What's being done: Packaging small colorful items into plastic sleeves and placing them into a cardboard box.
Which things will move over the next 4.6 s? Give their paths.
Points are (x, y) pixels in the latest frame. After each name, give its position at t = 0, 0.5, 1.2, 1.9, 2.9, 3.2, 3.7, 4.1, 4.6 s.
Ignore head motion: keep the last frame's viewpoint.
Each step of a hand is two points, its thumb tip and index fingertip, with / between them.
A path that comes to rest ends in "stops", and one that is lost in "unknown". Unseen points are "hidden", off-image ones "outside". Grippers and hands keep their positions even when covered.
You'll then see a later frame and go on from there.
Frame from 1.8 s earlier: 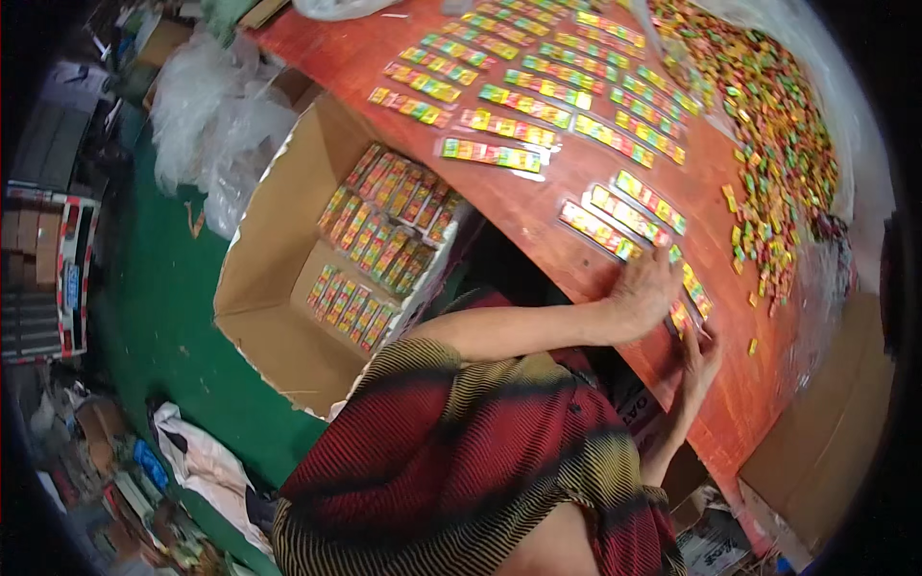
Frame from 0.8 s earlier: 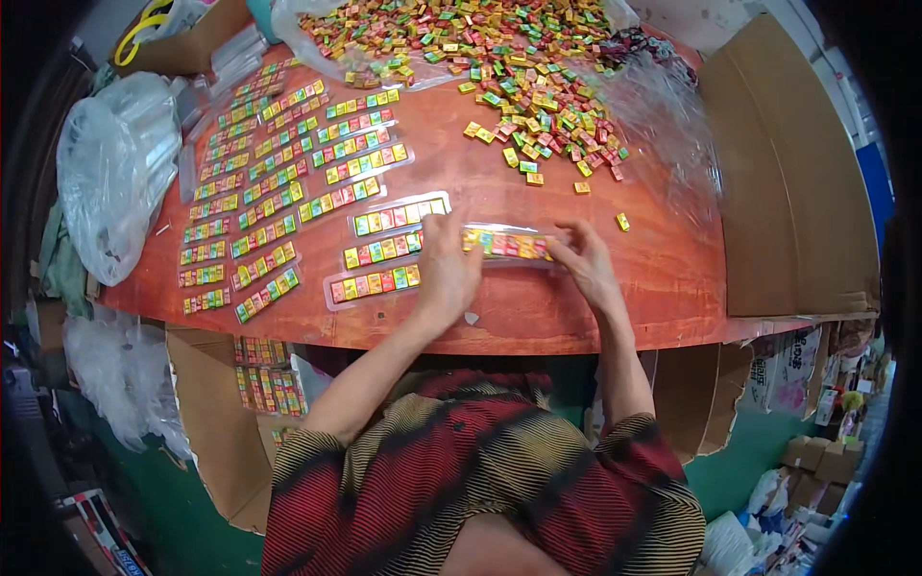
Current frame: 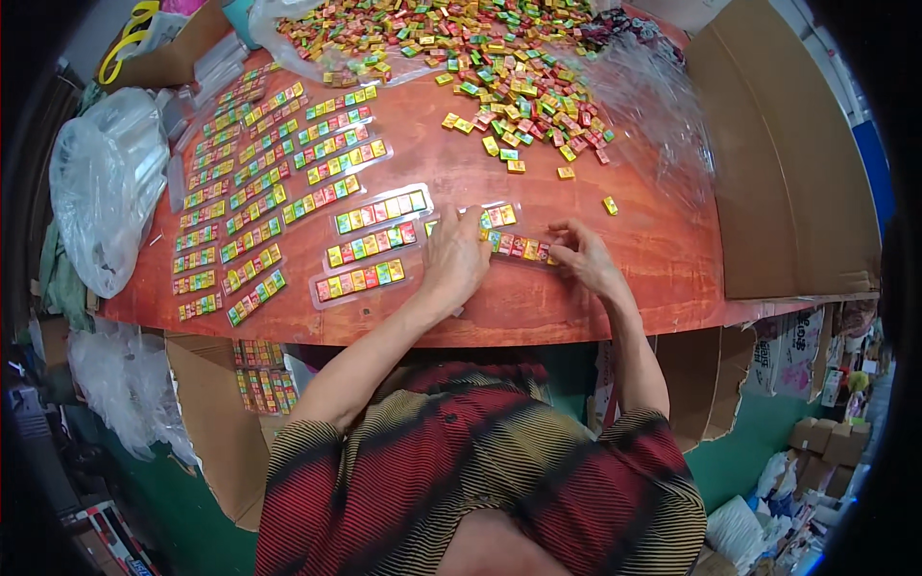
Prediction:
clear sleeve of colorful pieces: (516, 248) (518, 247) (503, 246) (445, 260) (392, 247) (397, 253) (399, 205) (401, 212) (396, 246)
left hand: (486, 248)/(480, 212) (492, 250)/(470, 212) (484, 255)/(467, 218) (419, 268)/(398, 245) (366, 261)/(338, 239) (371, 265)/(344, 244) (376, 217)/(342, 202) (386, 205)/(336, 194) (389, 219)/(357, 217)
right hand: (554, 252)/(553, 235) (554, 240)/(552, 223) (541, 239)/(539, 230) (486, 247)/(484, 238) (425, 234)/(436, 219) (430, 247)/(438, 234) (433, 196)/(442, 167) (437, 222)/(431, 195) (402, 265)/(392, 223)

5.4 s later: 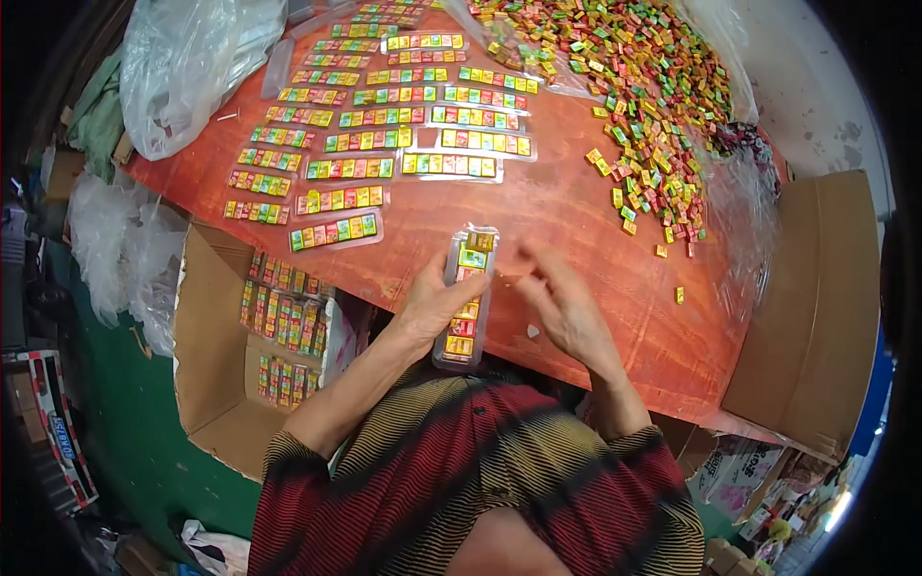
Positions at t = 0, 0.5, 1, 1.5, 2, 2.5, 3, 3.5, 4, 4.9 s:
clear sleeve of colorful pieces: (467, 298) (421, 337) (237, 367) (250, 373) (265, 373) (259, 369) stops
left hand: (488, 275)/(483, 256) (473, 324)/(462, 277) (271, 353)/(277, 337) (271, 367)/(267, 360) (285, 370)/(277, 358) (277, 357)/(271, 359) (278, 356)/(272, 361) (269, 358)/(263, 359) (291, 348)/(280, 342) (264, 368)/(261, 370)
right hand: (517, 290)/(520, 242) (463, 280)/(454, 237) (405, 307)/(389, 281) (417, 302)/(397, 294) (425, 298)/(408, 294) (428, 296)/(412, 292) (430, 293)/(412, 290) (427, 299)/(408, 294) (422, 300)/(406, 295) (403, 316)/(392, 306)

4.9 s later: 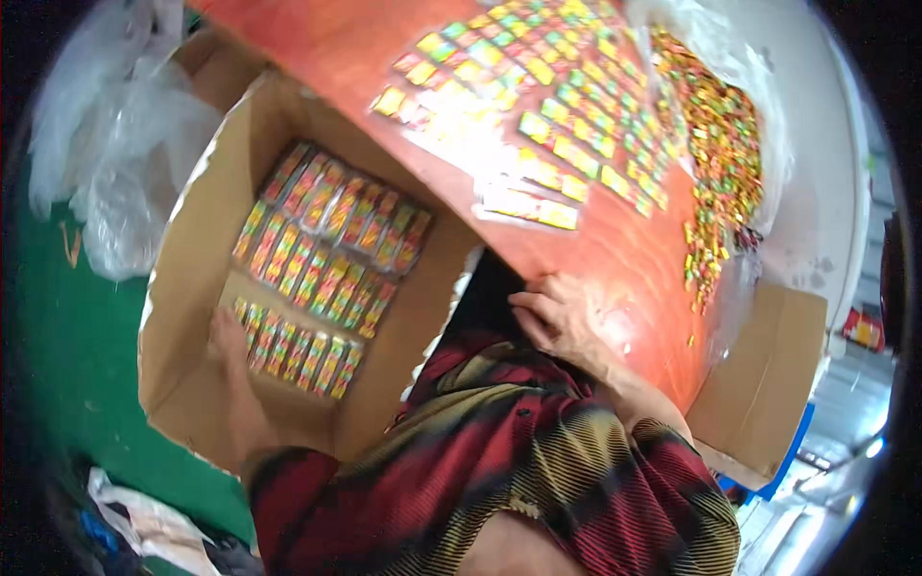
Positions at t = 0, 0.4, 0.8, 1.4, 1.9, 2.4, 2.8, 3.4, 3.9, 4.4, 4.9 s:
clear sleeve of colorful pieces: (530, 209) (530, 209) (530, 209) (526, 208) (538, 237) (572, 284) (574, 288) (573, 285) (574, 282) (578, 288) (593, 258)
clear sleeve of colorful pieces: (547, 176) (547, 176) (547, 176) (539, 177) (547, 202) (580, 253) (580, 258) (577, 254) (576, 249) (584, 250) hidden
clear sleeve of colorful pieces: (559, 145) (559, 145) (559, 145) (550, 148) (558, 172) (588, 224) (589, 228) (585, 224) (585, 220) (608, 225) (608, 225)
clear sleeve of colorful pieces: (578, 127) (578, 127) (578, 127) (570, 129) (574, 149) (608, 200) (604, 207) (602, 200) (602, 198) (625, 205) (625, 205)
clear sleeve of colorful pieces: (627, 192) (627, 192) (627, 192) (617, 191) (631, 211) (669, 260) (679, 271) stops
clear sleeve of colorful pieces: hidden (657, 188) (657, 188) (644, 188) (652, 204) (674, 248) stops
clear sleeve of colorful pieces: hidden (656, 164) (656, 164) (643, 163) (647, 176) (675, 223) stops
left hand: (233, 308)/(225, 308) (267, 247)/(248, 221) (568, 197)/(569, 134) (555, 190)/(560, 135) (569, 217)/(564, 156) (593, 266)/(596, 209) (592, 270)/(600, 214) (592, 265)/(597, 210) (594, 259)/(597, 205) (547, 275)/(554, 238) (561, 238)/(567, 211)
right hand: (526, 312)/(524, 299) (564, 227)/(585, 180) (639, 175)/(649, 152) (606, 176)/(623, 151) (615, 194)/(629, 167) (640, 230)/(652, 209) (620, 225)/(625, 218) (617, 225)/(627, 215) (621, 214)/(627, 208) (591, 302)/(604, 289) (606, 269)/(617, 258)

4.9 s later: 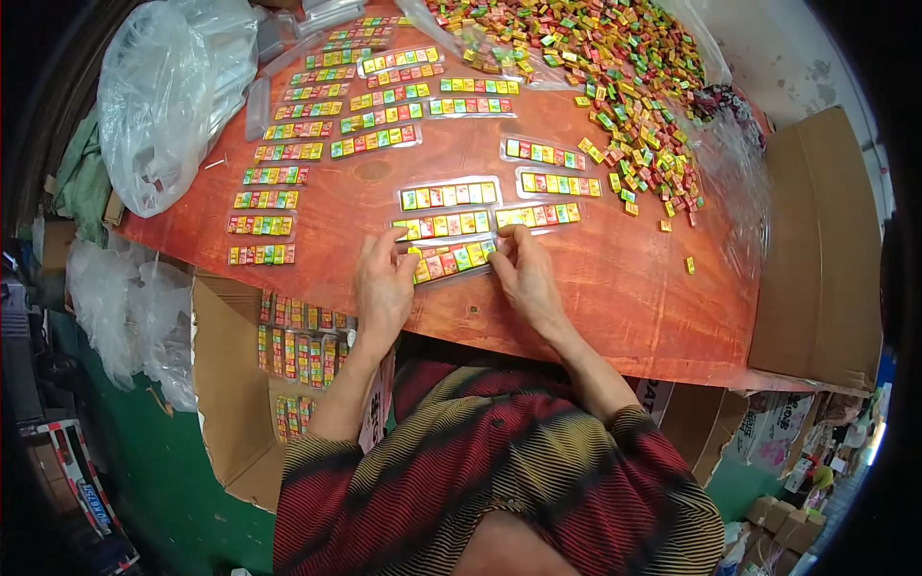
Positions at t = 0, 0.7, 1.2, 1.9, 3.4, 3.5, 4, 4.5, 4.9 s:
clear sleeve of colorful pieces: (452, 261) (455, 244) (440, 264) (403, 275) (523, 242) (526, 243) (549, 246) (551, 216) (544, 191)
clear sleeve of colorful pieces: (441, 225) (441, 225) (434, 248) (397, 251) hidden hidden hidden hidden hidden
left hand: (415, 262)/(406, 237) (412, 242)/(395, 216) (402, 265)/(378, 236) (367, 274)/(358, 263) (507, 245)/(484, 225) (509, 242)/(484, 222) (533, 270)/(514, 217) (544, 234)/(512, 179) (536, 197)/(503, 157)
right hand: (496, 256)/(506, 237) (491, 244)/(503, 218) (474, 259)/(486, 240) (431, 267)/(441, 223) (551, 232)/(566, 212) (553, 230)/(566, 211) (572, 236)/(585, 218) (588, 224)/(587, 220) (582, 195)/(594, 202)

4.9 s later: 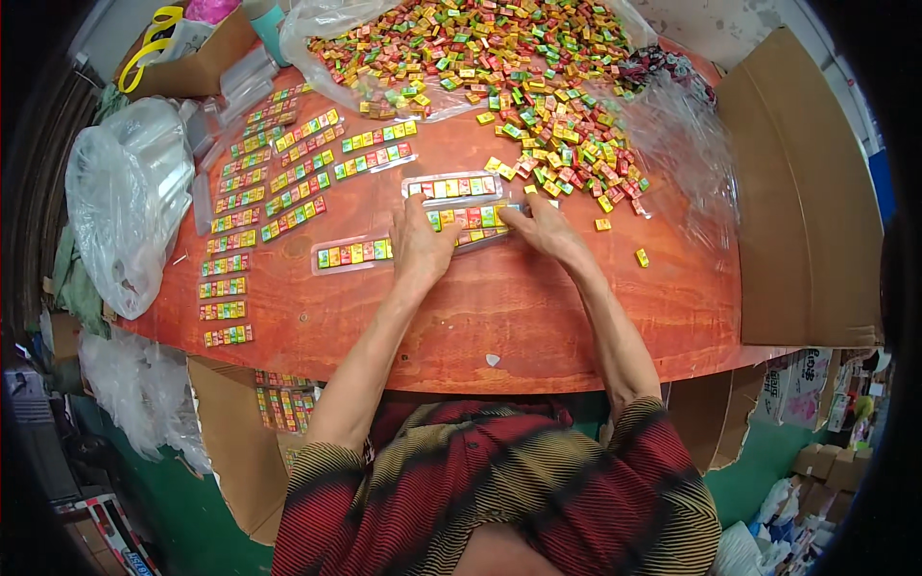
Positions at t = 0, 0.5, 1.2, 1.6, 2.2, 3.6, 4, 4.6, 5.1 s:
clear sleeve of colorful pieces: (468, 219) (465, 217) (455, 174) (465, 197) (488, 234) (410, 344) (400, 396) (361, 424) (287, 437)
left hand: (459, 227)/(421, 196) (459, 224)/(427, 200) (442, 181)/(414, 168) (452, 205)/(425, 190) (472, 229)/(411, 186) (418, 317)/(419, 298) (422, 406)/(387, 358) (376, 457)/(368, 416) (286, 457)/(286, 441)
right hand: (506, 213)/(527, 215) (502, 210)/(513, 210) (485, 176)/(500, 182) (497, 201)/(501, 195) (514, 257)/(521, 242) (433, 335)/(446, 271) (375, 376)/(379, 319) (319, 387)/(319, 357) (270, 406)/(273, 380)

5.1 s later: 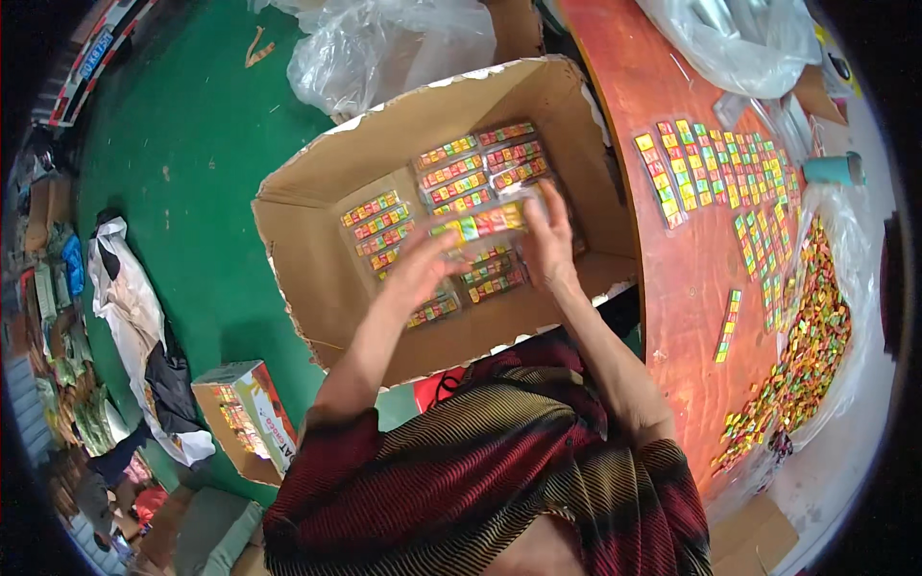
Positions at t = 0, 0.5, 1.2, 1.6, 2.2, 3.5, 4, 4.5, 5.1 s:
clear sleeve of colorful pieces: (478, 225) (369, 189) (356, 195) (363, 192) stops
left hand: (454, 236)/(462, 219) (355, 200)/(359, 195) (342, 200)/(339, 197) (351, 199)/(348, 200) (354, 197)/(336, 207) (374, 202)/(361, 197) (380, 195)/(375, 196) (376, 195)/(368, 195) (384, 210)/(370, 204)
right hand: (531, 203)/(541, 185) (488, 255)/(496, 239) (472, 310)/(462, 303) (472, 317)/(462, 308) stops

